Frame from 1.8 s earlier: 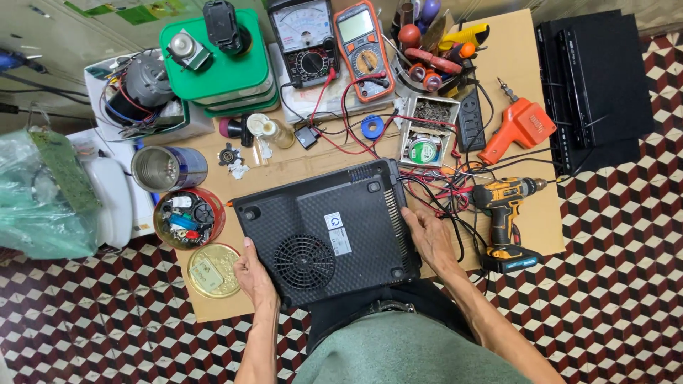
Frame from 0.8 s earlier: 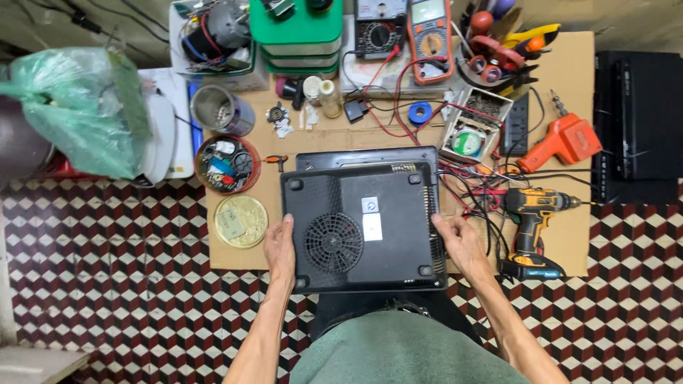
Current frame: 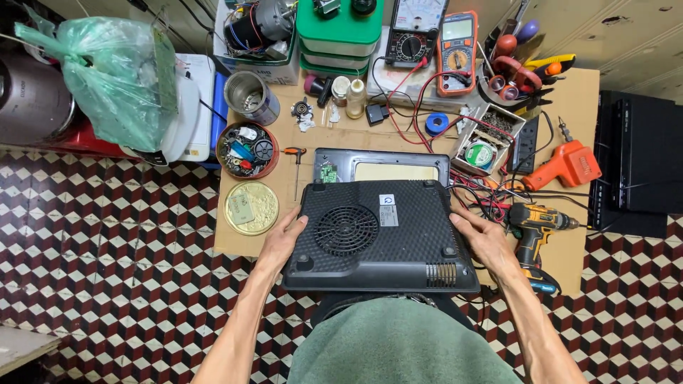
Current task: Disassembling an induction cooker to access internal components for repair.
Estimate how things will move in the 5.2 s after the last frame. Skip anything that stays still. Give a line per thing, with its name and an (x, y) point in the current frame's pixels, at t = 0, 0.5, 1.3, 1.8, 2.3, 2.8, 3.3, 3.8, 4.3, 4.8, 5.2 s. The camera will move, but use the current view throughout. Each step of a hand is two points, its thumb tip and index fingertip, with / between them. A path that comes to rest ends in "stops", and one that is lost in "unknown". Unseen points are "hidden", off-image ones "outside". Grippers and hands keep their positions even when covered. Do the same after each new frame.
black induction cooker base with copper coil: (379, 234) (384, 206) (372, 183) (374, 175) (364, 173) (362, 179) (370, 180) (369, 177) (361, 178) stops
left hand: (305, 219)/(298, 207) (279, 203)/(297, 216) (274, 168)/(292, 193) (299, 148)/(292, 178) (291, 145)/(291, 157) (291, 142)/(296, 158) (302, 143)/(313, 159) (302, 150)/(318, 162) (290, 168)/(304, 172) (289, 172)/(307, 187) (285, 171)/(306, 179)
right hand: (454, 218)/(455, 211) (472, 204)/(467, 217) (454, 178)/(456, 198) (456, 183)/(449, 196) (449, 182)/(439, 197) (439, 193)/(429, 204) (442, 195)/(435, 203) (395, 220)/(398, 216) (326, 230)/(330, 226) (294, 214)/(296, 205) (293, 212)/(295, 206)

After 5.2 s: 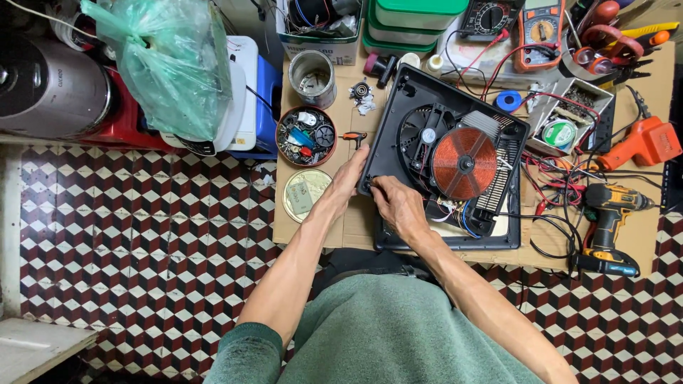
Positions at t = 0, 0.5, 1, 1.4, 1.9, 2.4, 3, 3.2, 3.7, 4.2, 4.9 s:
left hand: (364, 147)/(375, 157) (361, 147)/(367, 152) (355, 142)/(366, 144) (342, 191)/(348, 189) (376, 118)/(375, 113) (409, 80)/(411, 84) (408, 81)/(406, 76) (403, 81)/(402, 76) (394, 76)/(396, 73) (387, 86)/(393, 86) (371, 125)/(376, 130)
right hand: (373, 190)/(375, 184) (379, 195)/(384, 188) (392, 203)/(398, 203) (393, 200)/(399, 202) (395, 209)/(398, 207) (394, 211)/(398, 210) (397, 211)/(399, 210) (396, 211)/(398, 209) (427, 219)/(428, 214) (490, 253)/(485, 254) (463, 249)/(458, 249)

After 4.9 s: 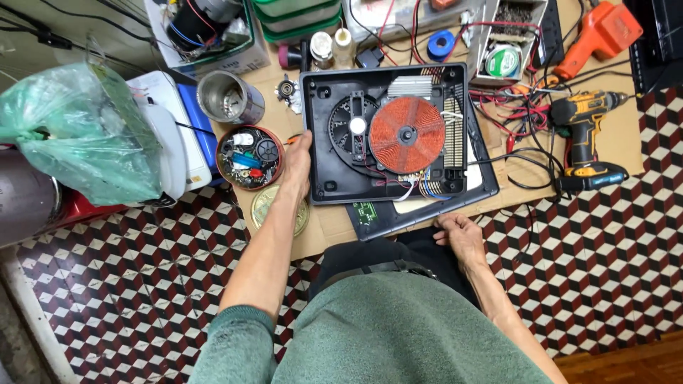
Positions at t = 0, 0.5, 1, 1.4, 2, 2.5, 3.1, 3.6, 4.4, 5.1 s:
black induction cooker base with copper coil: (384, 134) (386, 133) (374, 130) (380, 130) (379, 128) (369, 124) (374, 134) (371, 141) (397, 158) (397, 158)
cooker top panel with green circuit board: (425, 199) (424, 198) (412, 196) (415, 198) (425, 190) (441, 200) (462, 247) (499, 270) (493, 265) (493, 276)
left hand: (307, 133)/(316, 133) (309, 154)/(320, 155) (298, 139)/(308, 156) (301, 130)/(306, 158) (298, 133)/(310, 155) (291, 147)/(310, 161) (304, 164)/(323, 169) (316, 180)/(325, 179) (474, 203)/(480, 189) (474, 199)/(470, 194)
right hand: (442, 219)/(438, 221) (436, 215)/(430, 215) (438, 204)/(436, 207) (442, 203)/(438, 204) (445, 200)/(444, 192) (475, 228)/(470, 220) (503, 278)/(497, 268) (553, 308)/(543, 298) (537, 303)/(528, 290) (539, 308)/(530, 297)

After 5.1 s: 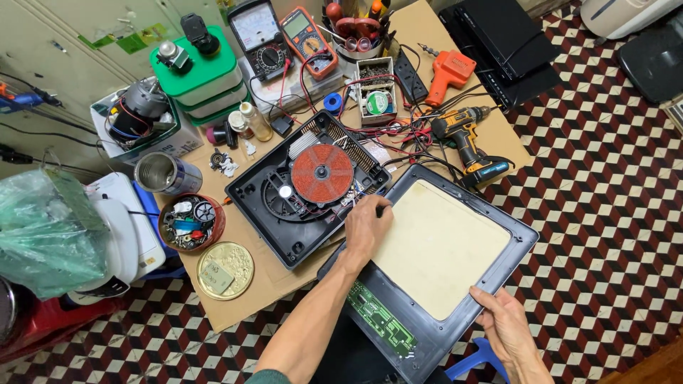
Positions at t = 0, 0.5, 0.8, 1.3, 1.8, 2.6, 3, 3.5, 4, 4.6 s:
black induction cooker base with copper coil: (307, 188) (307, 188) (302, 184) (312, 190) (322, 198) stops
cooker top panel with green circuit board: (430, 273) (437, 271) (435, 266) (439, 256) (443, 250) (436, 250) (429, 241) (425, 240) (424, 228) (429, 224)
left hand: (386, 208)/(383, 205) (302, 162)/(301, 157) (300, 134)/(296, 134) (318, 146)/(314, 146) (282, 160)/(284, 159) (331, 127)/(330, 137) (314, 128)/(318, 138) (307, 147)/(309, 152) (324, 194)/(326, 188) (373, 279)/(371, 268)
right hand: (475, 290)/(468, 283) (478, 288)/(473, 286) (476, 282)/(472, 279) (476, 266)/(477, 267) (475, 258)/(480, 261) (469, 258)/(473, 263) (461, 245)/(466, 249) (455, 238)/(460, 243) (454, 220)/(456, 218) (453, 219)/(453, 211)

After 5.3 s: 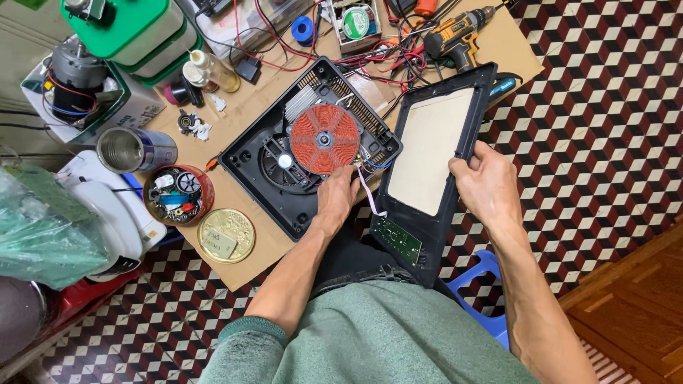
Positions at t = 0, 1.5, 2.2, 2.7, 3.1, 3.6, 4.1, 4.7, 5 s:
cooker top panel with green circuit board: (430, 171) (428, 160) (421, 162) (422, 168) (425, 167) (452, 188) (515, 53) outside outside
left hand: (358, 180)/(354, 170) (357, 171)/(351, 170) (353, 177)/(349, 173) (361, 166)/(360, 167) (357, 170)/(351, 162) (369, 163)/(359, 160) (374, 117)/(387, 114) (408, 65)/(403, 65) (422, 72)/(407, 72)
right hand: (456, 162)/(457, 151) (457, 164)/(457, 151) (451, 161)/(453, 148) (453, 162)/(454, 151) (455, 164)/(454, 153) (518, 180)/(519, 173) (612, 42)/(605, 37) outside outside

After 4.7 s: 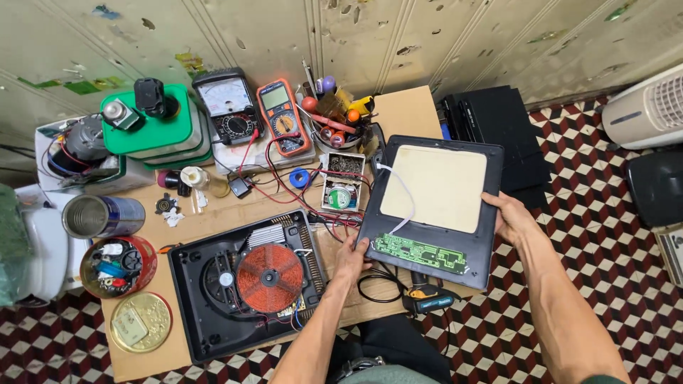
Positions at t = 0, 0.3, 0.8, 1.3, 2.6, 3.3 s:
cooker top panel with green circuit board: (431, 210) (430, 201) (427, 195) (466, 186) (507, 137) (479, 135)
left hand: (366, 241)/(364, 235) (377, 250)/(366, 241) (366, 249)/(364, 243) (389, 222)/(388, 208) (414, 255)/(408, 241) (303, 287)/(307, 276)
right hand: (484, 195)/(477, 189) (474, 186)/(471, 185) (473, 207)/(462, 211) (502, 221)/(492, 229) (497, 184)/(484, 194) (431, 234)/(423, 233)

